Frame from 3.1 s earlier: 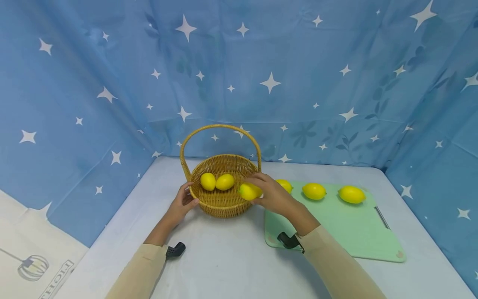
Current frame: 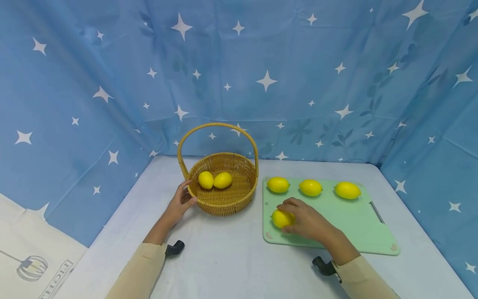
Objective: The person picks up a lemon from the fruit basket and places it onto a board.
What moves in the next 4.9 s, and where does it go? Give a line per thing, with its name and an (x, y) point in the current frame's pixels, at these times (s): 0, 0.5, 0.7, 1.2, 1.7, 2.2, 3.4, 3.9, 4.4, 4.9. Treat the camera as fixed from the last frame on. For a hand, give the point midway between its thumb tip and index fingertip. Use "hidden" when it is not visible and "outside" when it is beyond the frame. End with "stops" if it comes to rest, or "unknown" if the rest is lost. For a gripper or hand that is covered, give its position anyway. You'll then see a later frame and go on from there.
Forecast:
yellow lemon: (223, 180) (223, 180) (223, 180) (223, 180) (223, 180) (223, 180) (221, 182) (227, 189) (228, 189) (233, 188)
right hand: (284, 221) (271, 208) (262, 202) (244, 190) (235, 184) (233, 181) (224, 183) (227, 189) (229, 190) (234, 188)

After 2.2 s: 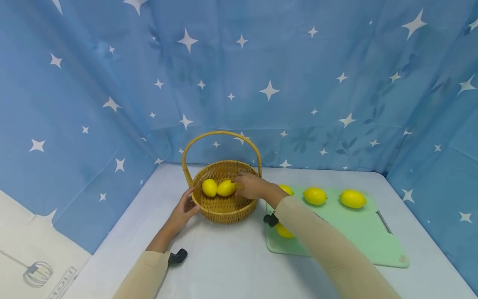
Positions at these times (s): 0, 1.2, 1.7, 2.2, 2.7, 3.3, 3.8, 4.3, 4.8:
yellow lemon: (226, 188) (224, 189) (230, 196) (231, 196) (237, 194) (254, 191) (275, 196) (290, 201) (304, 210)
right hand: (236, 188) (228, 190) (231, 196) (232, 197) (237, 195) (253, 190) (274, 194) (290, 201) (304, 209)

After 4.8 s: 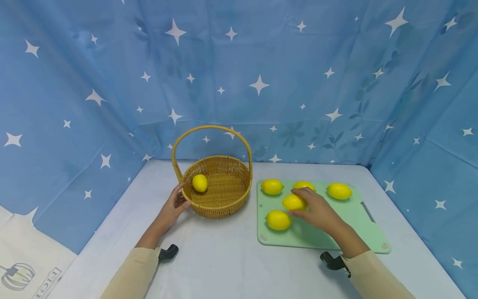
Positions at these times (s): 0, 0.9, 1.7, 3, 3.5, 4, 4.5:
yellow lemon: (294, 203) (310, 213) (312, 218) stops
right hand: (294, 202) (310, 212) (312, 217) (314, 220) (313, 219) (309, 215) (279, 207)

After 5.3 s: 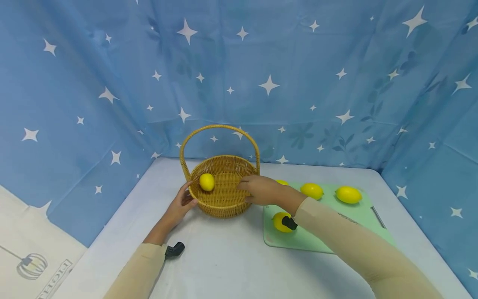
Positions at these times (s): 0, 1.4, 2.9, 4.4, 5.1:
yellow lemon: (207, 182) (207, 182) (212, 189) (221, 195) (229, 191)
right hand: (243, 197) (213, 190) (214, 188) (222, 196) (230, 192)

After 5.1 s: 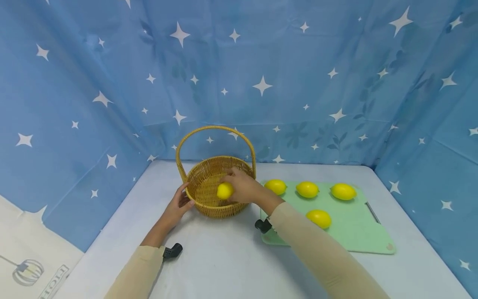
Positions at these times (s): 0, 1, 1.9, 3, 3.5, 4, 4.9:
yellow lemon: (225, 191) (254, 192) (298, 199) (345, 209) (354, 219) stops
right hand: (227, 192) (254, 194) (299, 201) (345, 211) (355, 220) (354, 223) (354, 224)

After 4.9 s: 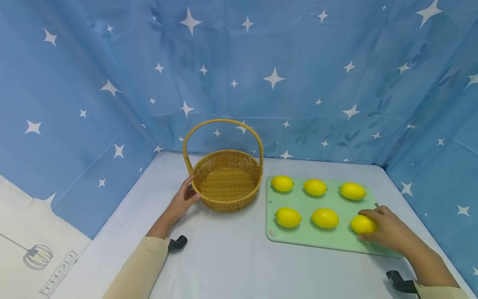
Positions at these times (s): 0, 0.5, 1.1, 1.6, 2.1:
yellow lemon: (364, 224) (363, 223) (359, 215) (361, 224) (365, 228)
right hand: (363, 226) (360, 224) (352, 212) (358, 228) (361, 232)

